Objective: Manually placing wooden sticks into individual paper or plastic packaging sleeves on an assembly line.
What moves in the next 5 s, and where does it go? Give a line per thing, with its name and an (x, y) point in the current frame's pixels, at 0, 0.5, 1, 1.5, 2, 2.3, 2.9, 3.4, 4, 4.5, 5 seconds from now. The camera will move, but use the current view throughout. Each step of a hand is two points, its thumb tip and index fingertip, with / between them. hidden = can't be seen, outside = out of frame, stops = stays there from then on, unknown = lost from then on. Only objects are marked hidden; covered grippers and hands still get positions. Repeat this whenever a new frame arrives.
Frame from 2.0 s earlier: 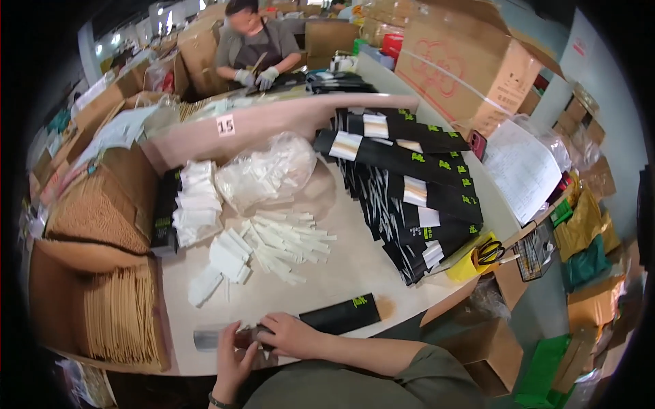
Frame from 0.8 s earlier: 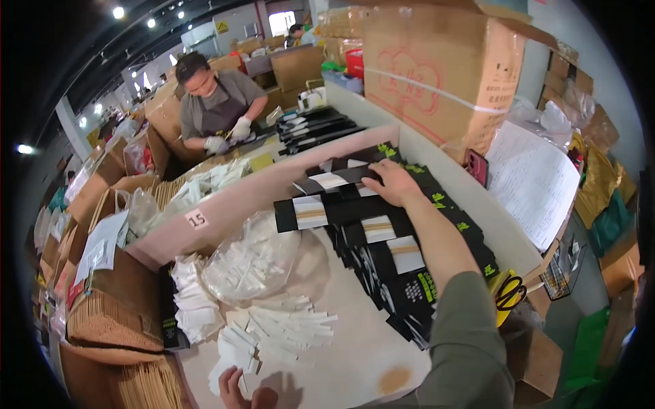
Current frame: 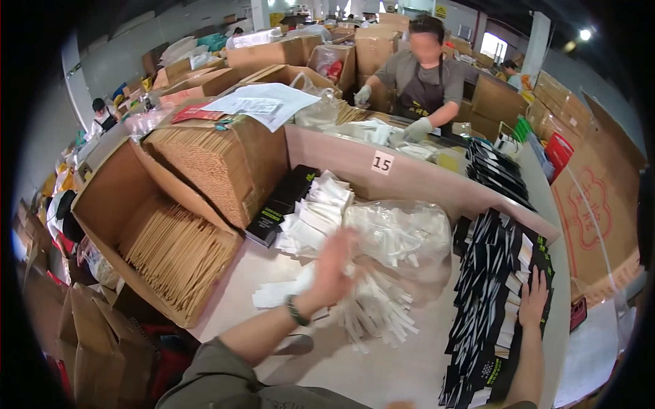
stack of black paper sleeves: (281, 204) (281, 204) (288, 204) (296, 200) (283, 195) (327, 262) (323, 336) (300, 343) (295, 323) (288, 326) (300, 342)
left hand: (367, 267)/(362, 238) (269, 232)/(252, 224) (285, 236)/(262, 232) (309, 214)/(295, 211) (288, 204)/(263, 188) (312, 323)/(290, 269) (301, 329)/(321, 319) (268, 304)/(313, 305) (280, 294)/(308, 299) (272, 295)/(302, 301) (293, 323)/(323, 331)
right hand: (525, 284)/(535, 268) (338, 290)/(336, 277) (318, 267)/(309, 240) (321, 302)/(311, 269) (325, 303)/(326, 281) (283, 294)/(322, 261) (369, 324)/(339, 321) (339, 326)/(352, 307) (329, 328)/(328, 318) (313, 342)/(315, 341) (334, 376)/(336, 374)

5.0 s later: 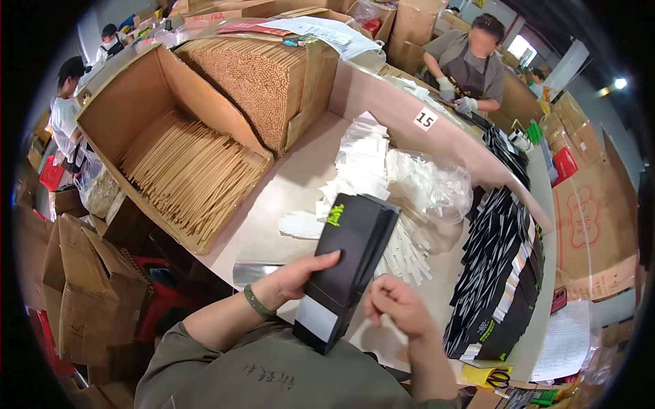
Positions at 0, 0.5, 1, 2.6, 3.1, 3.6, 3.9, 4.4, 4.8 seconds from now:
metal scoop guide: (261, 273) (261, 273) (261, 273) (261, 273) (261, 273) (261, 273) (261, 273) (261, 273) (304, 283)
stack of black paper sleeves: (345, 268) (341, 265) (350, 269) (382, 158) (383, 338) (415, 346) (396, 317) (394, 330) (393, 330)
left hand: (336, 250)/(356, 262) (331, 243)/(353, 259) (348, 272)/(358, 257) (331, 158)/(359, 118) (366, 335)/(393, 320) (337, 325)/(354, 295) (330, 327)/(346, 297) (343, 325)/(345, 301) (270, 298)/(271, 268)
right hand: (371, 307)/(374, 304) (346, 304)/(352, 298) (383, 310)/(385, 309) (188, 308)/(183, 304) (387, 360)/(434, 334) (410, 369)/(455, 336) (398, 341)/(436, 304) (431, 333)/(457, 324) (344, 330)/(359, 342)

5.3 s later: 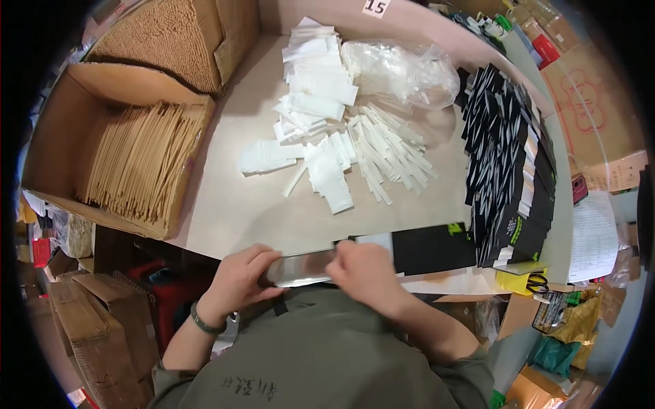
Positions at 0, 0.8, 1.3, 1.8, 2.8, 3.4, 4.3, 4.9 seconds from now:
metal scoop guide: (307, 268) (279, 253) stops
black paper sleeve: (401, 247) (389, 255) (389, 255) (389, 255) (389, 255) (389, 255) (389, 255) (380, 259)
pair of wooden chopsticks: hidden hidden hidden hidden hidden hidden (230, 181) (277, 245)
folded white napkin: hidden hidden hidden hidden hidden hidden (267, 251) (282, 244)
handful of white wrapped toothpicks: hidden (386, 76) (377, 73) (422, 114) (387, 153) stops
left hand: (281, 290)/(277, 255) (292, 206)/(297, 173) (312, 216)/(324, 194) (290, 199)/(297, 175) (284, 180)/(301, 145) (163, 193)/(158, 192) (210, 229)/(213, 224) (236, 247)/(231, 247)
right hand: (335, 259)/(345, 262) (410, 119)/(412, 119) (362, 79)/(385, 79) (416, 132)/(419, 94) (393, 174)/(401, 175) (365, 179)/(372, 176) (290, 243)/(291, 238) (326, 274)/(336, 261)

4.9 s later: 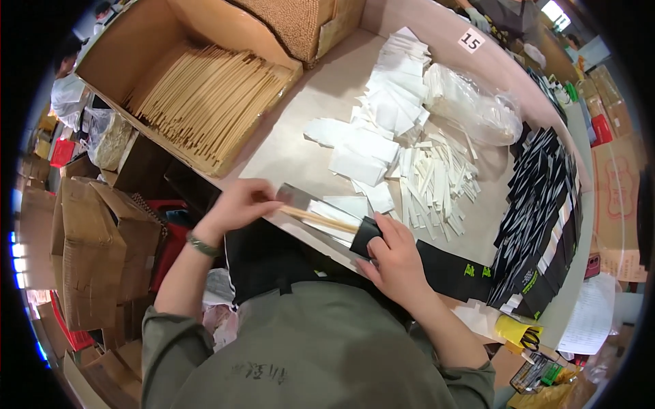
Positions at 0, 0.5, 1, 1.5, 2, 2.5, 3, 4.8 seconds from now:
metal scoop guide: (319, 216) (319, 216) (375, 235) (373, 207) (347, 249) (327, 230) (327, 230) (309, 223)
black paper sleeve: (422, 261) (431, 269) (559, 239) (559, 239) (559, 239) (559, 239) (559, 239) hidden
folded white napkin: hidden hidden hidden hidden hidden (360, 169) (344, 170) hidden
left hand: (282, 208)/(279, 206) (355, 251)/(360, 217) (343, 277)/(347, 253) (338, 227)/(341, 205) (318, 258)/(332, 224) (238, 135)/(234, 119) (229, 140)/(225, 135) (311, 232)/(322, 204)
right hand: (361, 262)/(376, 253) (362, 260)/(372, 238) (482, 260)/(491, 238) (388, 258)/(400, 264) (387, 257)/(394, 263) (415, 197)/(420, 196) (357, 195)/(363, 197) (351, 254)/(348, 240)

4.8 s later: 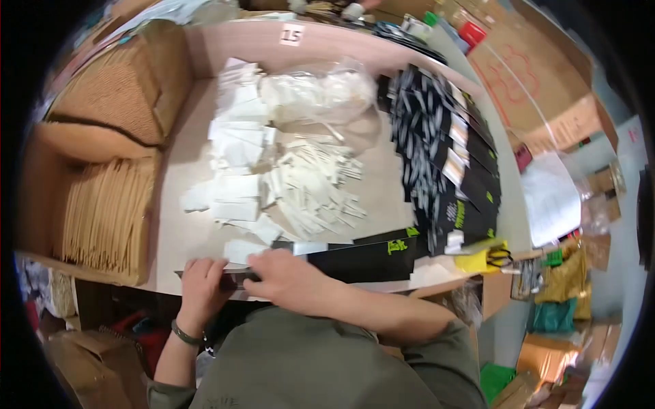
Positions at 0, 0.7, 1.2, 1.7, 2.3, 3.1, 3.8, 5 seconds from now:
metal scoop guide: (231, 277) (302, 268) (272, 220) (279, 283) (244, 276) (244, 276) (244, 276) (278, 261)
black paper sleeve: (343, 266) (467, 182) (467, 182) (467, 182) (467, 182) (467, 182) (467, 182) hidden
black paper sleeve: hidden (376, 249) (369, 252) (356, 250) (347, 253) (347, 253) (348, 261) (476, 218)
folded white napkin: hidden hidden hidden hidden (247, 206) (238, 274) hidden hidden
left hand: (236, 284)/(227, 258) (289, 308)/(281, 294) (258, 254)/(248, 247) (256, 304)/(255, 268) (140, 238)/(134, 229) (194, 262)/(198, 256) (265, 267)/(265, 254) (260, 284)/(253, 254)
right hand: (270, 288)/(261, 278) (338, 269)/(331, 246) (304, 267)/(326, 264) (295, 271)/(305, 272) (291, 202)/(296, 202) (257, 276)/(261, 274) (283, 281)/(277, 261) (309, 262)/(319, 262)

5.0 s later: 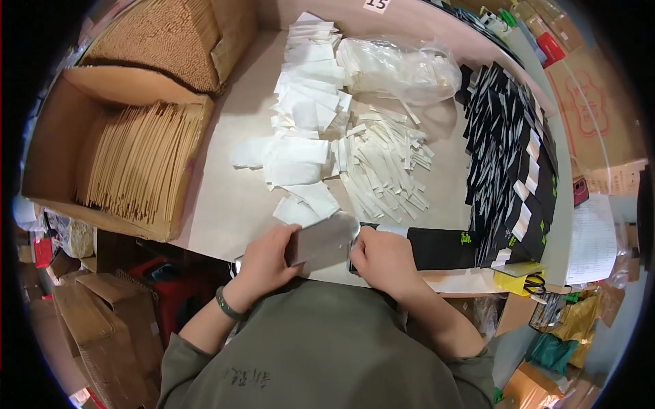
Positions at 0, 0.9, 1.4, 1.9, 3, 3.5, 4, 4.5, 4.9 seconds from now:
metal scoop guide: (320, 240) (270, 247) (270, 247) (270, 247) (270, 247) (270, 247) (270, 247) (291, 237) (308, 229)
black paper sleeve: (418, 248) (392, 248) (392, 248) (392, 248) (392, 248) (395, 247) (390, 250) (400, 255) (542, 193)
pair of wooden chopsticks: hidden hidden hidden hidden hidden (153, 152) (309, 243) hidden hidden
folded white napkin: hidden hidden hidden (277, 247) (279, 244) (283, 240) (302, 247) hidden hidden
left hand: (298, 263)/(295, 231) (175, 198)/(169, 188) (174, 195)/(171, 191) (200, 195)/(189, 177) (177, 208)/(173, 207) (159, 206)/(160, 202) (295, 245)/(295, 239) (298, 256)/(287, 207) (296, 276)/(286, 254)
right hand: (355, 248)/(364, 250) (404, 189)/(412, 190) (333, 158)/(335, 154) (297, 246)/(300, 251) (302, 247)/(305, 243) (333, 254)/(335, 242) (330, 270)/(337, 255) (339, 262)/(334, 243) (465, 208)/(479, 190)

